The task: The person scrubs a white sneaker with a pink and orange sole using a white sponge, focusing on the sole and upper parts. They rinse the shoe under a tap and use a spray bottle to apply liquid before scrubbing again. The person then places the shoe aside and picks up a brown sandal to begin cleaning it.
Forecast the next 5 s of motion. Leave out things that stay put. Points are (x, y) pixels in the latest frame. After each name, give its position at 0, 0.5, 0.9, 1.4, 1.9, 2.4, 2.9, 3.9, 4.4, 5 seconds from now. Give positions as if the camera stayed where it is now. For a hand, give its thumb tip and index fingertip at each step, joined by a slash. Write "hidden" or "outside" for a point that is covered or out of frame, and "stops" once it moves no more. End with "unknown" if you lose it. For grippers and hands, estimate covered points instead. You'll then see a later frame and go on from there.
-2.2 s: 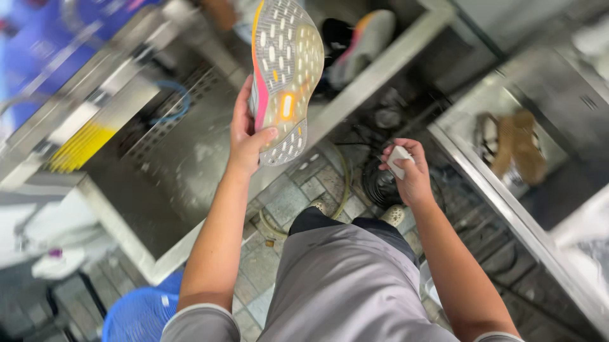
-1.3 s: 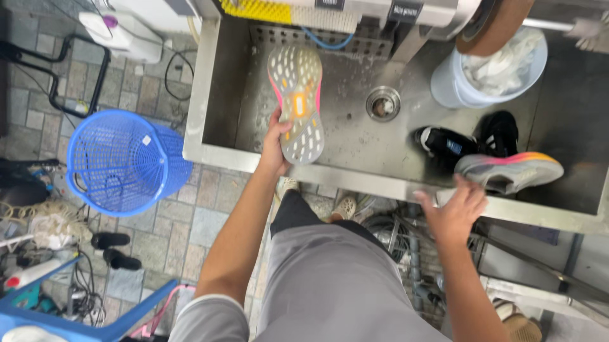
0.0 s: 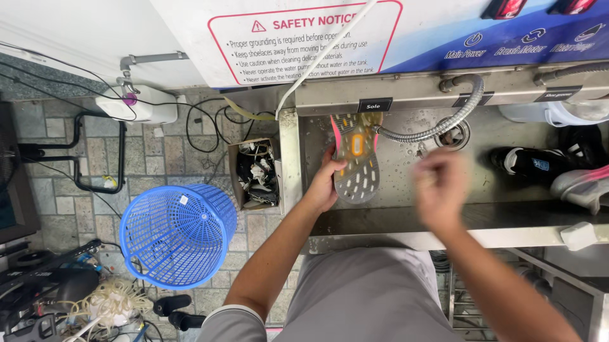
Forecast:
white sneaker with pink and orange sole: (356, 155) (355, 146) (355, 152) (364, 173) (351, 146) (337, 138) (336, 137) (382, 156) (373, 163) (317, 145)
left hand: (341, 162)/(340, 142) (315, 106)/(328, 105) (323, 84)/(338, 79) (329, 124)/(348, 124) (317, 92)/(339, 87) (313, 105)/(330, 102) (313, 94)/(333, 90) (333, 111)/(355, 106) (319, 134)/(323, 122) (299, 166)/(270, 130)
right hand: (424, 165)/(433, 154) (369, 149)/(371, 125) (369, 152)/(377, 129) (383, 207)/(384, 169) (382, 130)/(360, 124) (360, 110)/(350, 109) (355, 109)/(346, 109) (408, 157)/(401, 153) (420, 156)/(395, 152) (371, 122)/(348, 122)

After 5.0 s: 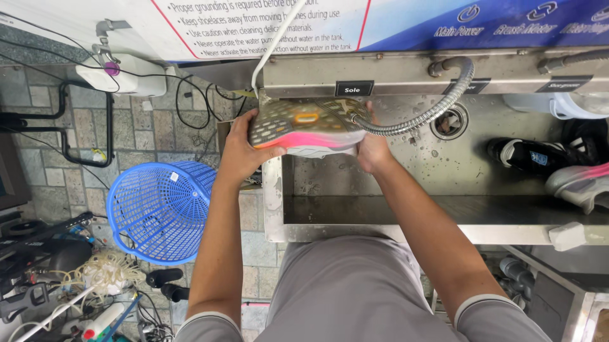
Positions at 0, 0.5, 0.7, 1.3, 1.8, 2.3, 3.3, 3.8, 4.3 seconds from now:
white sneaker with pink and orange sole: (308, 127) (301, 127) (302, 121) (302, 126) (350, 143) (356, 124) (295, 171) (303, 183) (324, 206)
left hand: (287, 152)/(255, 110) (282, 127)/(251, 106) (282, 125)/(252, 102) (282, 156)/(249, 102) (321, 179)/(283, 107) (288, 105)/(309, 94) (298, 190)/(290, 165) (302, 209)/(294, 173) (311, 231)/(318, 197)
right hand: (369, 103)/(344, 102) (359, 95)/(344, 98) (363, 94)/(345, 97) (360, 113)/(348, 105) (425, 131)/(397, 121) (411, 139)/(394, 124) (490, 60)/(514, 37) unknown

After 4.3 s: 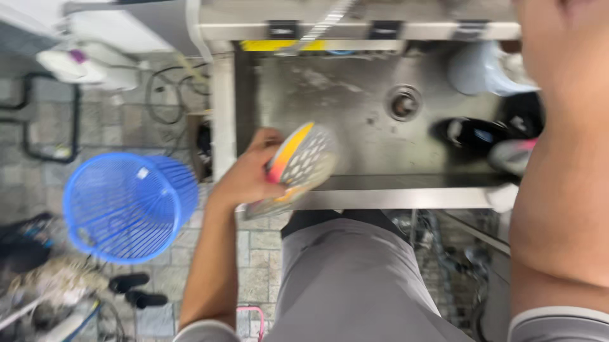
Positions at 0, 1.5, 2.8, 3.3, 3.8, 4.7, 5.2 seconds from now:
white sneaker with pink and orange sole: (297, 167) (275, 182) (267, 194) (266, 199) (269, 195) (265, 191) (265, 192)
white sponge: (501, 198) (281, 152) (253, 177) (252, 198) (254, 183) (263, 205) (263, 201)
left hand: (284, 193)/(292, 158) (284, 209)/(248, 187) (290, 211)/(250, 192) stops

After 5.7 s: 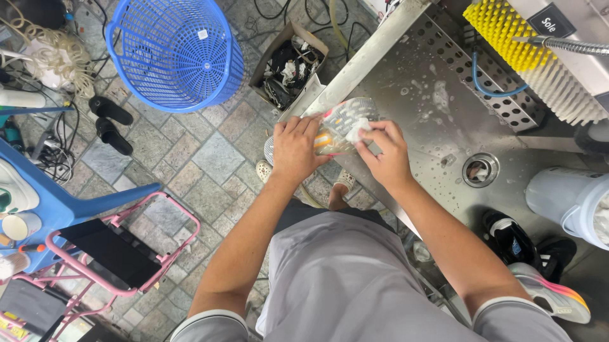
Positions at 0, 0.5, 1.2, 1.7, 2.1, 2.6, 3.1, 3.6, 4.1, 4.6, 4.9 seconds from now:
white sneaker with pink and orange sole: (331, 129) (335, 122) (336, 125) (337, 126) (338, 123) (339, 123) (340, 125) (336, 123) (338, 120) stops
white sponge: (359, 131) (352, 131) (372, 105) (372, 105) (368, 91) (377, 87) (379, 92) (374, 116) (350, 135) (362, 117) (337, 139)
left hand: (329, 161)/(319, 117) (334, 156)/(316, 114) (333, 158)/(321, 110) (334, 159)/(322, 111) (333, 158)/(322, 111) (336, 159)/(321, 113) (334, 159)/(321, 112) (334, 157)/(319, 110) (334, 157)/(319, 107) (317, 164)/(307, 114) (320, 166)/(304, 123)
right hand: (357, 140)/(361, 132) (351, 138)/(356, 130) (368, 115)/(376, 108) (369, 109)/(375, 107) (368, 96)/(375, 99) (375, 96)/(380, 88) (380, 94)/(382, 91) (370, 131)/(374, 121) (346, 148)/(347, 136) (361, 133)/(359, 121) (346, 150)/(337, 140)

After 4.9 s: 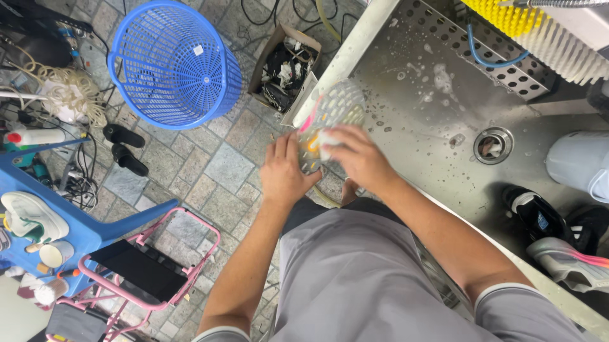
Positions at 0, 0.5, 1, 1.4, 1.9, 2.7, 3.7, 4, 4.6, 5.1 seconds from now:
white sneaker with pink and orange sole: (328, 121) (332, 122) (332, 121) (338, 121) (333, 126) (339, 125) (332, 130) (327, 131) (347, 120) (345, 118)
white sponge: (328, 143) (336, 146) (339, 135) (334, 134) (335, 124) (370, 108) (363, 109) (342, 123) (321, 142) (324, 134)
left hand: (317, 171)/(295, 131) (321, 170)/(302, 128) (322, 173)/(298, 130) (326, 171)/(301, 132) (327, 172)/(304, 131) (327, 170)/(302, 128) (326, 165)/(296, 125) (334, 162)/(314, 112) (340, 158)/(322, 109) (338, 157)/(321, 109)
right hand: (339, 153)/(328, 145) (347, 153)/(336, 149) (348, 146)/(337, 139) (335, 147)/(331, 136) (339, 138)/(335, 126) (364, 125)/(357, 115) (359, 124)/(363, 111) (342, 137)/(344, 124) (331, 156)/(329, 143) (326, 151)/(323, 138)

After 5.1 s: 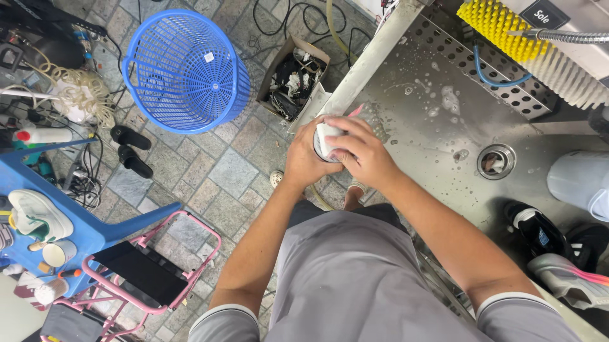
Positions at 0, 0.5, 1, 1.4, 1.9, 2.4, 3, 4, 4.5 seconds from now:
white sponge: (328, 139) (326, 137) (321, 143) (326, 136) (343, 148) (344, 135) (344, 146) (362, 134) (329, 136)
left hand: (342, 161)/(325, 115) (343, 157)/(326, 117) (341, 155)/(326, 114) (343, 158)/(324, 114) (340, 163)/(328, 117) (342, 161)/(328, 116) (343, 162)/(330, 116) (345, 159)/(329, 114) (346, 149)/(334, 113)
right hand: (331, 155)/(328, 142) (333, 156)/(335, 144) (329, 155)/(331, 143) (332, 151)/(332, 138) (348, 160)/(346, 151) (353, 146)/(350, 136) (352, 155)/(345, 147) (355, 152)/(356, 140) (331, 154)/(328, 143)

